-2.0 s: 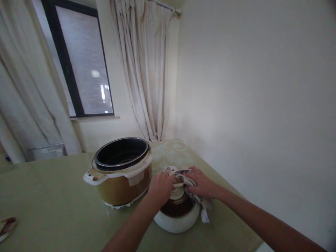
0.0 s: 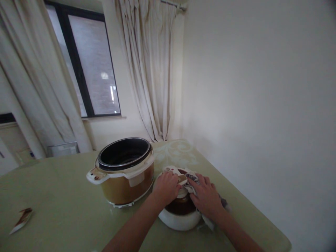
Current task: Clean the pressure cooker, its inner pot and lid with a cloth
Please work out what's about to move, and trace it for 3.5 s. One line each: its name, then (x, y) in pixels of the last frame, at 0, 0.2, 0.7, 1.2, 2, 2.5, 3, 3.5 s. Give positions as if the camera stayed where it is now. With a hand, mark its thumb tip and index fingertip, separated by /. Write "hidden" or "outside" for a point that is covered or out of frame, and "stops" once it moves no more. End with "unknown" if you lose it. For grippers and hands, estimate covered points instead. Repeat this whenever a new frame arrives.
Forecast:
patterned beige cloth: (202, 197) (202, 192) (198, 188) (199, 189) (196, 193) (201, 195) (172, 175) (213, 193)
white and brown cooker lid: (179, 200) (179, 200) (178, 201) (179, 203) (176, 211) (177, 209) (176, 211) (177, 208)
left hand: (178, 185)/(176, 181) (179, 187)/(175, 181) (178, 190)/(174, 182) (179, 189)/(177, 181) (182, 193)/(173, 185) (182, 196)/(173, 185) (181, 195)/(174, 185) (172, 200)/(180, 185)
right hand: (193, 193)/(186, 178) (194, 193)/(185, 179) (190, 185)/(182, 174) (193, 188)/(184, 175) (191, 200)/(181, 182) (191, 189)/(181, 183) (170, 172)/(165, 170) (196, 181)/(188, 177)

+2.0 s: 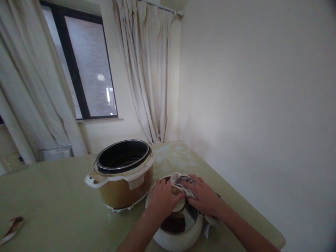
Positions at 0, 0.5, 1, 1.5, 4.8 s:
patterned beige cloth: (195, 194) (200, 195) (172, 177) (212, 193) (167, 179)
white and brown cooker lid: (176, 212) (177, 211) (176, 213) (177, 210) (183, 208)
left hand: (182, 194)/(172, 186) (182, 197)/(173, 187) (181, 196)/(174, 186) (172, 202)/(179, 186) (186, 193)/(186, 187)
right hand: (191, 201)/(181, 184) (190, 190)/(181, 185) (169, 174)/(164, 172) (195, 182)/(188, 179) (165, 179)/(160, 181)

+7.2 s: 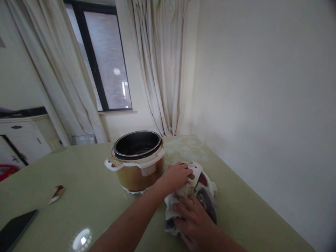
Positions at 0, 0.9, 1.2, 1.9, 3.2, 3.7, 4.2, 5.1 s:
patterned beige cloth: (189, 204) (215, 220) (191, 213) (182, 207) (176, 193) (183, 186) (182, 189) (186, 187)
white and brown cooker lid: (192, 185) (189, 189) (191, 190) (194, 184) (199, 168) stops
black-lined inner pot: (138, 144) (138, 144) (138, 144) (138, 144) (138, 144) (138, 144) (131, 146) (130, 134)
gold pressure cooker body: (138, 169) (138, 169) (138, 169) (138, 169) (138, 169) (138, 169) (132, 171) (122, 172)
left hand: (191, 183)/(191, 176) (189, 183)/(195, 172) (188, 199)/(177, 171) (173, 185)/(177, 177) (170, 192)/(172, 173) (159, 159)/(150, 150) (137, 161)/(131, 157) (136, 130)/(125, 138)
right hand: (183, 234)/(175, 224) (202, 203)/(197, 192) (194, 177)/(189, 167) (182, 168)/(187, 165) (182, 183)/(174, 174) (183, 176)/(181, 172) (181, 177)/(180, 172) (186, 174)/(185, 171)

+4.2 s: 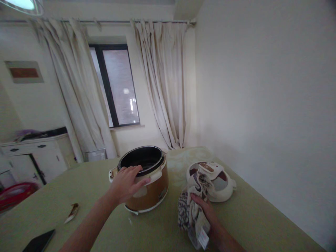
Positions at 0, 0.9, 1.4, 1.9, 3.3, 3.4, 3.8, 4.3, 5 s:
patterned beige cloth: (194, 206) (199, 205) (223, 203) (258, 200) (179, 196) (178, 195) (178, 196) (168, 169) (185, 180)
black-lined inner pot: (141, 161) (141, 150) (178, 203) (184, 232) outside stops
gold pressure cooker body: (143, 186) (136, 187) stops
left hand: (148, 175)/(142, 172) (147, 145)/(137, 153) (203, 236)/(181, 242) outside (161, 182)/(165, 184) (159, 176)/(163, 185) (171, 157)/(169, 154) (141, 145)/(142, 144) (185, 155)/(185, 149)

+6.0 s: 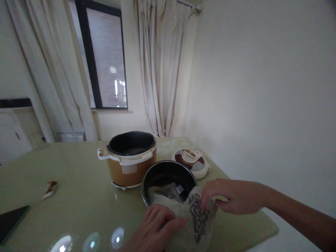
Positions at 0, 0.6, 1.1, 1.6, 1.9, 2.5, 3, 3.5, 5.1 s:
patterned beige cloth: (189, 213) (178, 214) (180, 212) (184, 202) (176, 208) (166, 206) (172, 200) (168, 212) (161, 195)
black-lined inner pot: (169, 190) (166, 191) (177, 190) (175, 192) (170, 189) (166, 180) (161, 184) (152, 182) (152, 175)
left hand: (163, 242)/(185, 223) (151, 218)/(146, 209) (158, 225)/(164, 204) (159, 227)/(162, 198) (142, 182)/(147, 170) (141, 183)/(145, 190) (139, 179)/(141, 194) (133, 179)/(135, 195) (154, 208)/(139, 198)
right hand: (219, 206)/(202, 213) (176, 230)/(175, 212) (159, 240)/(167, 216) (186, 222)/(188, 204) (170, 233)/(176, 209) (139, 215)/(150, 201) (171, 217)/(174, 200) (155, 207)/(159, 204) (168, 203)/(168, 206)

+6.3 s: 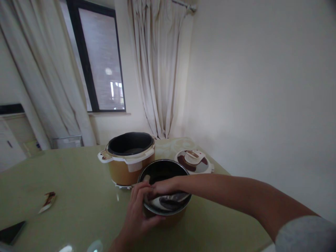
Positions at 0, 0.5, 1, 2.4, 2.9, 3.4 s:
patterned beige cloth: (165, 201) (171, 194) (162, 184) hidden (177, 201) (167, 172)
black-lined inner pot: (165, 190) (165, 189) (165, 189) (177, 187) (175, 187) (174, 182)
left hand: (163, 212)/(151, 193) (165, 213)/(150, 204) (165, 212)/(150, 206) (172, 206)/(151, 179) (168, 208)/(156, 190) (166, 199)/(159, 188)
right hand: (149, 201)/(148, 203) (175, 193)/(173, 195) (161, 180)/(162, 183) unknown

